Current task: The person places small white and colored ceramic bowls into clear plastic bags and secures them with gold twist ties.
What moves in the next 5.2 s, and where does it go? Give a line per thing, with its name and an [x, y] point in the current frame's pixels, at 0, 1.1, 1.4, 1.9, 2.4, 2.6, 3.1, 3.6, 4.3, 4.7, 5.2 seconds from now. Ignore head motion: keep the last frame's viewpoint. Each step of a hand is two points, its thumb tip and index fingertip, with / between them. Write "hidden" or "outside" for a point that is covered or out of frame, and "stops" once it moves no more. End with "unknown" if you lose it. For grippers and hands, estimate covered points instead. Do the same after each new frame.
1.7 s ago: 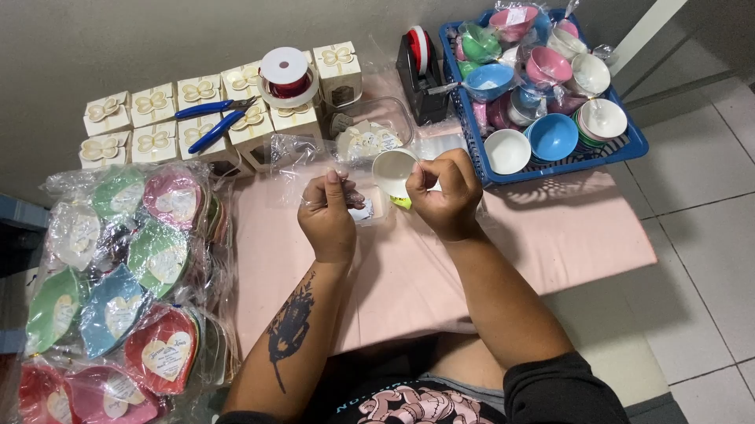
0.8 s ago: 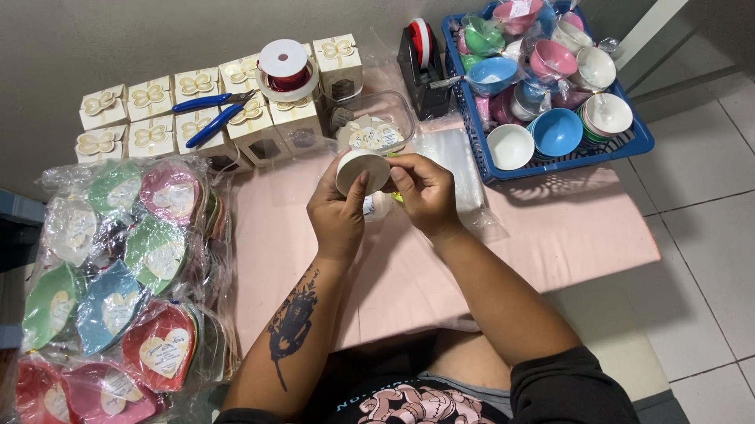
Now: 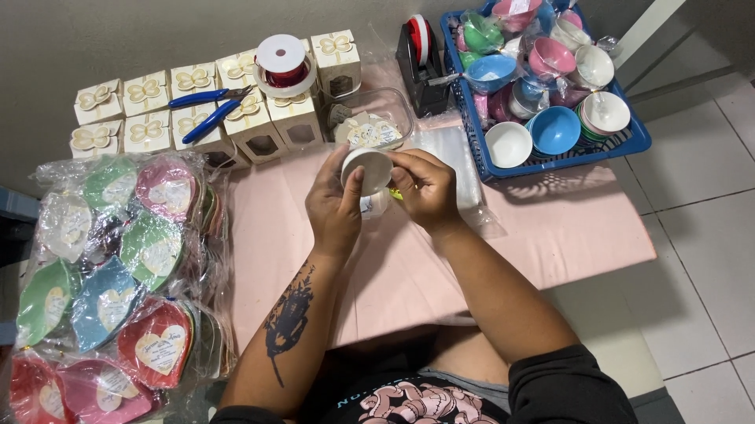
small white ceramic bowl: [367, 171] [357, 179] [368, 171] [367, 174] [333, 173] [311, 169] [312, 167] [310, 169] [320, 176] [326, 176] [320, 174]
clear plastic bag: [354, 173] [363, 175] [368, 170] [367, 173] [342, 165] [325, 159] [324, 157] [324, 161] [337, 168] stops
small printed paper label: hidden hidden hidden hidden hidden hidden hidden [354, 173] [375, 156] [369, 164] [355, 168]
left hand: [359, 171]/[345, 148] [345, 184]/[333, 159] [333, 188]/[334, 153] [348, 183]/[342, 153] [320, 179]/[311, 157] [294, 174]/[283, 156] [292, 173]/[287, 157] [288, 174]/[288, 156] [297, 173]/[306, 157] [314, 174]/[309, 158] [311, 174]/[302, 158]
right hand: [391, 162]/[383, 155] [400, 157]/[398, 155] [394, 166]/[400, 159] [394, 166]/[397, 163] [394, 157]/[386, 146] [375, 179]/[368, 170] [362, 203]/[356, 191] [380, 177]/[365, 176] [388, 160]/[388, 143] [384, 162]/[386, 147] [387, 169]/[372, 160]

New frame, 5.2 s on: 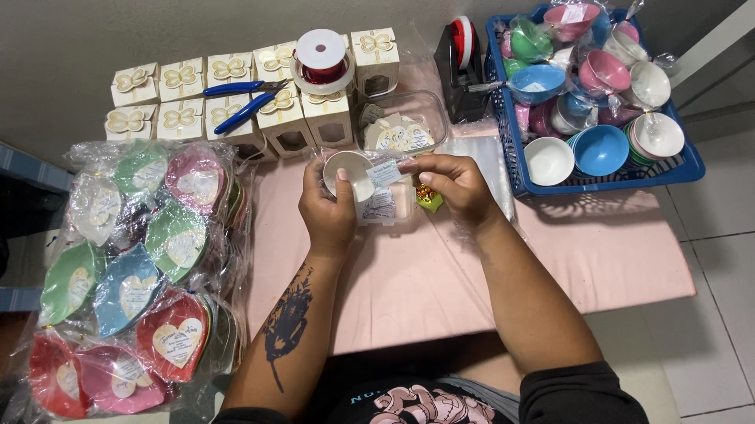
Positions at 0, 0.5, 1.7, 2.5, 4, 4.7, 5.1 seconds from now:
small white ceramic bowl: [348, 175] [351, 175] [378, 158] [376, 184] [360, 183] [387, 181] [386, 186]
clear plastic bag: [365, 171] [365, 172] [383, 158] [384, 180] [372, 180] [396, 175] [395, 174]
small printed paper label: [385, 173] [371, 181] [382, 170] [382, 192] [361, 190] [400, 192] [393, 192]
left hand: [339, 175]/[331, 158] [345, 174]/[336, 158] [367, 183]/[332, 142] [398, 199]/[362, 147] [380, 193]/[347, 155] [389, 193]/[337, 147] [391, 197]/[368, 163]
right hand: [418, 177]/[403, 166] [391, 189]/[391, 172] [416, 155]/[412, 159] [410, 160]/[400, 163] [388, 207]/[385, 198] [407, 172]/[398, 177] [409, 168]/[399, 164]

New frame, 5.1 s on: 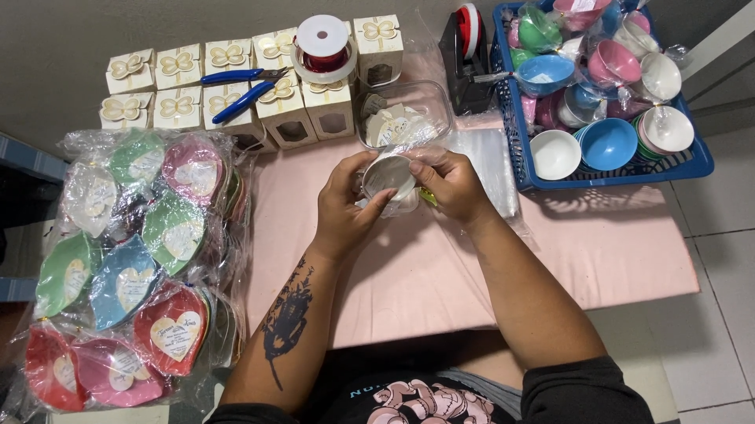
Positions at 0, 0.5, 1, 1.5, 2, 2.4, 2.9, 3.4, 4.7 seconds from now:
small white ceramic bowl: [388, 178] [386, 175] [381, 176] [363, 168] [373, 174] [375, 180] [376, 183] [374, 193] [375, 199]
clear plastic bag: [398, 166] [399, 161] [392, 162] [365, 148] [376, 155] [384, 167] [385, 173] [384, 183] [387, 188]
small printed paper label: [395, 185] [387, 186] [379, 187] hidden hidden hidden hidden hidden hidden
left hand: [393, 190]/[370, 154] [411, 196]/[373, 144] [401, 195]/[372, 144] [346, 181]/[354, 141] [365, 193]/[363, 143] [381, 196]/[375, 152] [384, 196]/[384, 152] [393, 199]/[392, 166] [392, 197]/[397, 180]
right hand: [412, 160]/[401, 156] [407, 162]/[400, 159] [412, 154]/[400, 153] [394, 192]/[381, 169] [395, 190]/[386, 165] [398, 188]/[394, 167] [398, 179]/[400, 172] [392, 186]/[398, 177] [398, 183]/[405, 173]

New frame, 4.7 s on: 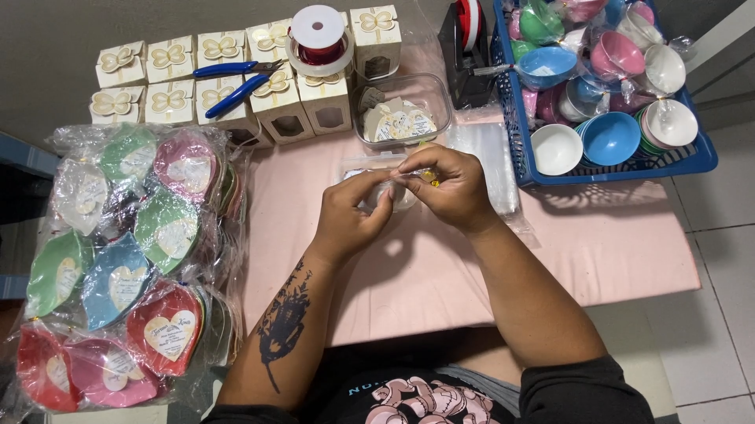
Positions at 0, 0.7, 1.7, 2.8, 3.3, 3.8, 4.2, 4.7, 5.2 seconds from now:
clear plastic bag: [385, 185] [383, 176] [384, 169] [382, 171] [388, 174] [392, 175] [383, 179] [385, 185] [376, 191]
left hand: [390, 193]/[396, 176] [376, 178]/[379, 167] [384, 178]/[385, 171] [378, 179]/[379, 170] [382, 182]/[385, 176] [383, 182]/[390, 177] [382, 186]/[386, 176] [381, 185]/[395, 162] [388, 194]/[394, 171]
right hand: [397, 179]/[403, 169] [393, 169]/[398, 159] [394, 168]/[395, 162] [392, 174]/[387, 173] [389, 179]/[394, 170] [389, 176]/[393, 165] [391, 175]/[382, 169] [394, 173]/[392, 177] [394, 177]/[393, 185]

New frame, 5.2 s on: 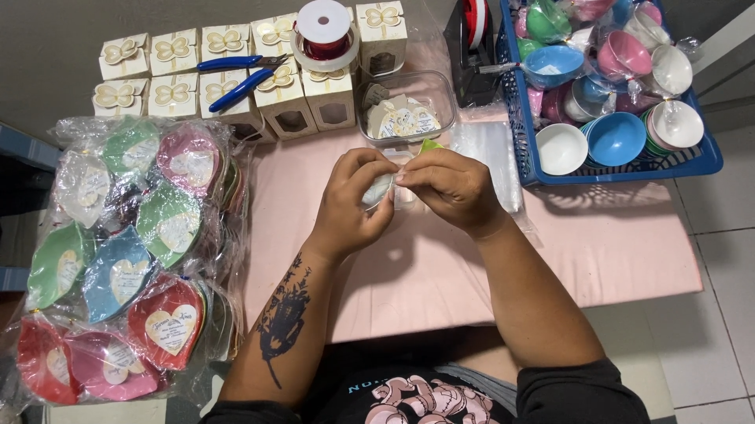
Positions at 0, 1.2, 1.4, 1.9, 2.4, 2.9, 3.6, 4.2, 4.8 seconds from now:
small white ceramic bowl: [375, 190] [378, 188] [377, 188] [380, 185] [388, 144] [368, 158] [369, 165] [385, 209] [386, 222]
clear plastic bag: [380, 187] [381, 186] [381, 186] [384, 182] [390, 143] [368, 159] [371, 164] [385, 207] [389, 220]
left hand: [392, 191]/[398, 168] [391, 185]/[390, 164] [393, 185]/[391, 163] [399, 189]/[394, 158] [376, 185]/[384, 182] [360, 166]/[380, 153] [366, 179]/[366, 126] [368, 173]/[386, 157] [419, 214]/[414, 197]
right hand: [398, 174]/[397, 181] [397, 174]/[396, 171] [399, 173]/[398, 171] [403, 168]/[397, 166] [426, 147]/[423, 144] [400, 170]/[392, 172] [404, 165]/[405, 161] [400, 182]/[398, 179] [398, 189]/[396, 190]

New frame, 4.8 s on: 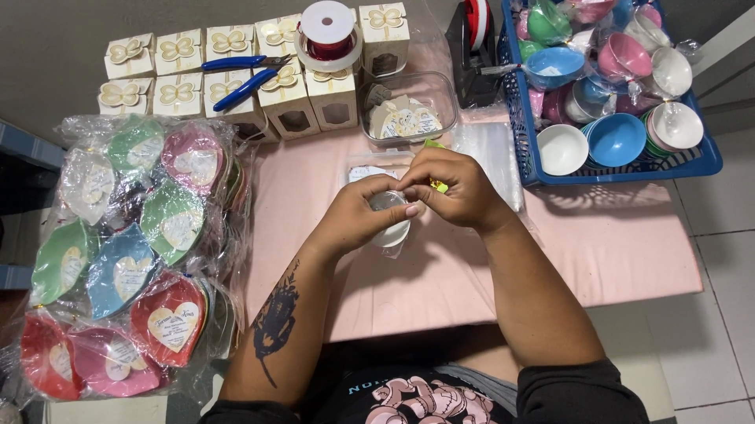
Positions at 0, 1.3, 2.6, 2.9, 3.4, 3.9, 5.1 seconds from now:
small white ceramic bowl: [388, 220] [382, 239] [394, 217] [395, 222] [390, 234] [395, 230] [405, 228]
clear plastic bag: [390, 218] [387, 229] [396, 212] [396, 217] [394, 229] [396, 225] [406, 224]
left hand: [420, 212]/[416, 196] [403, 211]/[415, 227] [404, 190]/[406, 188] [404, 192]/[409, 191] [411, 206]/[415, 209] [409, 201]/[410, 203] [416, 195]/[418, 200]
right hand: [400, 186]/[398, 188] [418, 197]/[407, 155] [406, 176]/[403, 173] [411, 183]/[402, 179] [424, 201]/[411, 190] [415, 188]/[410, 182] [413, 181]/[412, 175]

